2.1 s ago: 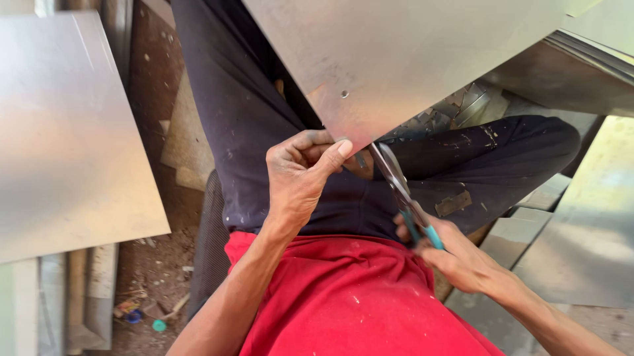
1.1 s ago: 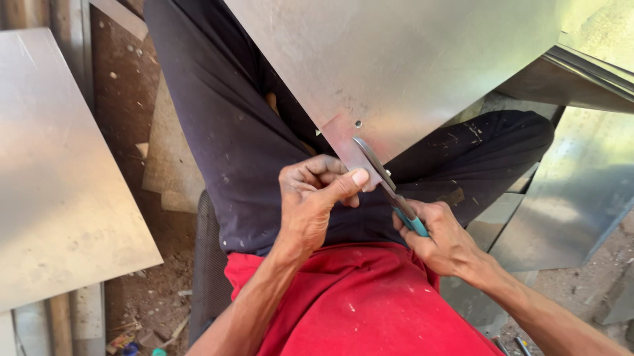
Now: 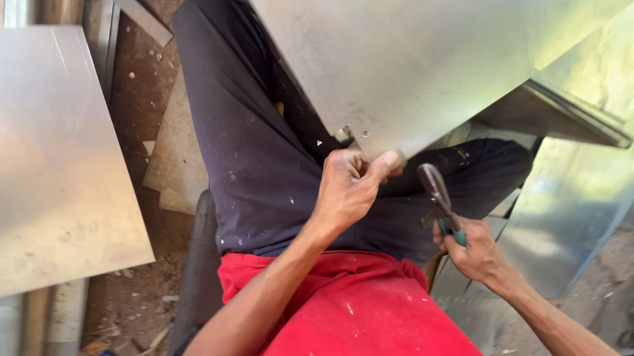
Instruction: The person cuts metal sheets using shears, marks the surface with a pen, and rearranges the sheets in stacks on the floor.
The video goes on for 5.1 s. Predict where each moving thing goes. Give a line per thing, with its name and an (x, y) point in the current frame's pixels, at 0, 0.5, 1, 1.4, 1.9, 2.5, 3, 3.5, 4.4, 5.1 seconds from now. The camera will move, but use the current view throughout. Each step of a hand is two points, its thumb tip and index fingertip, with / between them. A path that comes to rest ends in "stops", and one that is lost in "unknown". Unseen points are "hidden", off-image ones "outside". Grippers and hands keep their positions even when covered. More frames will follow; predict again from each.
teal-handled metal shears: (442, 208) (409, 160) (414, 151) (459, 211) (506, 226) (505, 215) (452, 191) (446, 191) (490, 271) (480, 261)
large notched metal sheet: (406, 54) (404, 89) (432, 76) (509, 37) (611, 104) (582, 93) (517, 60) (491, 65) (619, 47) outside
left hand: (395, 157)/(384, 177) (335, 153)/(338, 137) (330, 123)/(329, 125) (460, 149)/(456, 146) (542, 181)/(537, 183) (523, 184)/(517, 180) (448, 152)/(442, 141) (459, 141)/(444, 139) (528, 250)/(544, 234) outside/(622, 14)
right hand: (450, 237)/(439, 234) (447, 199)/(417, 182) (447, 176)/(441, 173) (459, 260)/(434, 237) (468, 266)/(464, 225) (462, 245)/(459, 235) (471, 232)/(456, 218) (468, 234)/(461, 229) (423, 229)/(417, 221) (537, 246)/(531, 252)

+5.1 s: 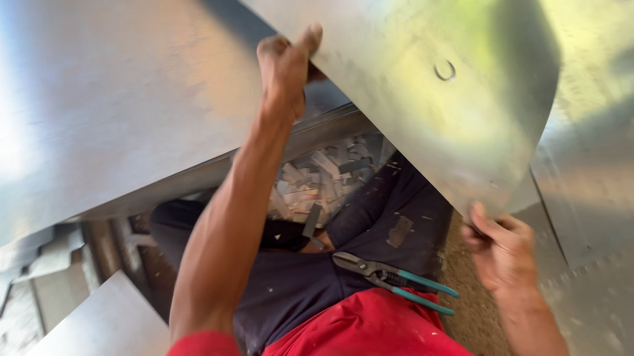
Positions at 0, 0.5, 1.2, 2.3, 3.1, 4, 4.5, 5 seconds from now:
large notched metal sheet: (446, 84) (354, 70) outside (603, 9) stops
large smudged metal sheet: (594, 148) (594, 148) (594, 148) (564, 175) (593, 208) (338, 104) (255, 103) (297, 117)
left hand: (316, 32)/(319, 46) (299, 176)/(303, 173) (373, 106)/(364, 68) (458, 116)/(464, 93) (548, 141)/(532, 144) (209, 221)/(211, 220) (195, 228)/(208, 240) (367, 186)/(414, 144)
right hand: (480, 217)/(482, 227) (550, 190)/(552, 184) (443, 83)/(460, 48) (578, 289)/(561, 286) outside (536, 241)/(531, 242) (422, 213)/(426, 224) (456, 210)/(452, 196)

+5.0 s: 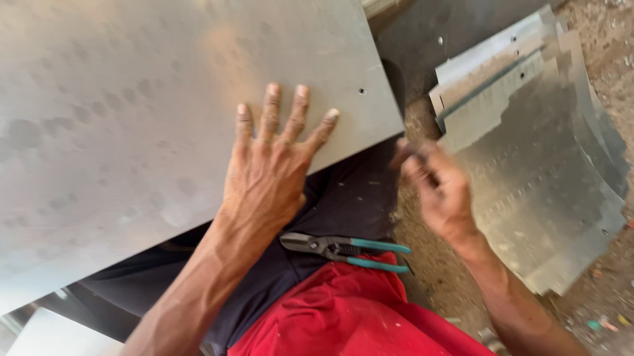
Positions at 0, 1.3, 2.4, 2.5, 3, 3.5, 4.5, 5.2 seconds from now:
teal-handled metal shears: (342, 249) (342, 249) (346, 241) (359, 248) (296, 256) (288, 258) (356, 212) (334, 186)
large smudged metal sheet: (178, 109) (194, 122) (164, 174) (155, 200) (142, 273) (141, 279) (215, 172) (194, 164)
left hand: (297, 169)/(337, 111) (297, 159)/(336, 108) (288, 174)/(293, 168) (246, 228)/(247, 217) (233, 299)/(228, 293) (211, 313)/(194, 296) (308, 180)/(308, 172) (308, 186)/(308, 183)
right hand: (399, 174)/(393, 158) (438, 136)/(418, 121) (402, 252)/(392, 230) (408, 257)/(392, 232) (367, 264)/(341, 241) (357, 249)/(353, 240) (372, 268)/(350, 246) (347, 236)/(338, 229)

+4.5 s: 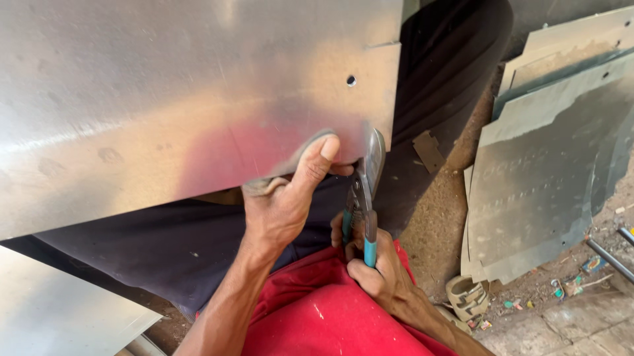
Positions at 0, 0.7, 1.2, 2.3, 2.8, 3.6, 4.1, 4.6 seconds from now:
teal-handled metal shears: (365, 200) (357, 168) (398, 146) (401, 158) (406, 155) (346, 182) (327, 184) (334, 188)
large smudged metal sheet: (198, 94) (165, 68) (131, 39) outside (251, 31) (111, 152) (106, 158) (76, 157)
left hand: (328, 149)/(330, 136) (324, 155)/(322, 149) (346, 168)/(331, 147) (421, 97)/(415, 81) (434, 103)/(427, 95) (235, 218)/(214, 192) (225, 226)/(204, 195) (212, 233)/(202, 217)
right hand: (356, 262)/(338, 230) (344, 224)/(333, 210) (395, 203)/(400, 189) (384, 231)/(363, 200) (386, 222)/(376, 217) (409, 217)/(369, 187) (383, 199)/(384, 187) (388, 209)/(367, 188)

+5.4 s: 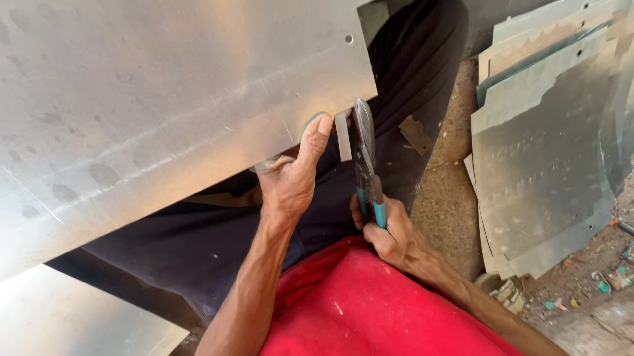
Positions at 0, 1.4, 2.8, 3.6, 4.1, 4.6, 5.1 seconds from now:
teal-handled metal shears: (368, 168) (354, 156) (367, 148) (343, 179) (327, 154) (321, 164) (362, 127)
large smudged metal sheet: (168, 99) (171, 102) (170, 95) (120, 120) (106, 145) (117, 137) (112, 123)
left hand: (324, 124)/(319, 116) (326, 113)/(320, 100) (329, 104)/(324, 94) (183, 163)/(193, 157) (181, 166)/(204, 152) (266, 118)/(266, 103) (262, 93)/(269, 96)
right hand: (371, 231)/(358, 214) (354, 221)/(345, 210) (375, 206)/(374, 192) (377, 222)/(356, 207) (368, 190)/(355, 177) (316, 244)/(302, 221) (387, 177)/(395, 163)

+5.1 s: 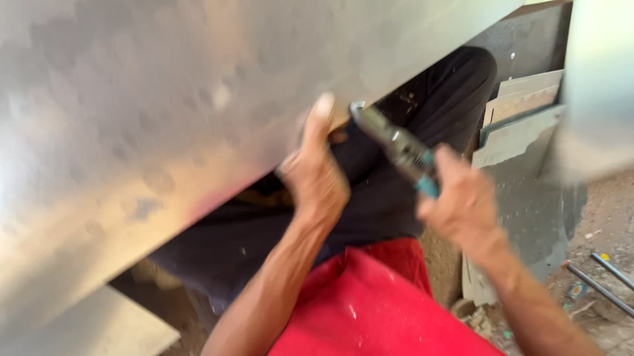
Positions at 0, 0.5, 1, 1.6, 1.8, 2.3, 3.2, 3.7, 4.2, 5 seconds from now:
teal-handled metal shears: (399, 148) (396, 164) (403, 194) (274, 250) (262, 249) (293, 208) (335, 192) (333, 213) stops
large smudged metal sheet: (188, 109) (180, 128) (136, 178) (113, 255) (105, 269) (103, 236) (67, 188) (92, 107) (123, 113) (154, 61)
left hand: (333, 103)/(334, 107) (349, 142)/(343, 122) (43, 302)/(51, 283) (183, 265)/(187, 249) (181, 269)/(180, 254) (221, 217)/(225, 206) (252, 142)/(257, 140) (296, 165)/(271, 145) (126, 277)/(127, 273) (201, 177)/(199, 183)
right hand: (418, 197)/(427, 185) (405, 209)/(400, 204) (414, 206)/(409, 197) (364, 240)/(336, 225) (355, 230)/(336, 217) (370, 227)/(352, 213) (386, 217)/(380, 195) (372, 189)/(374, 169) (426, 147)/(426, 137) (421, 123)/(428, 116)

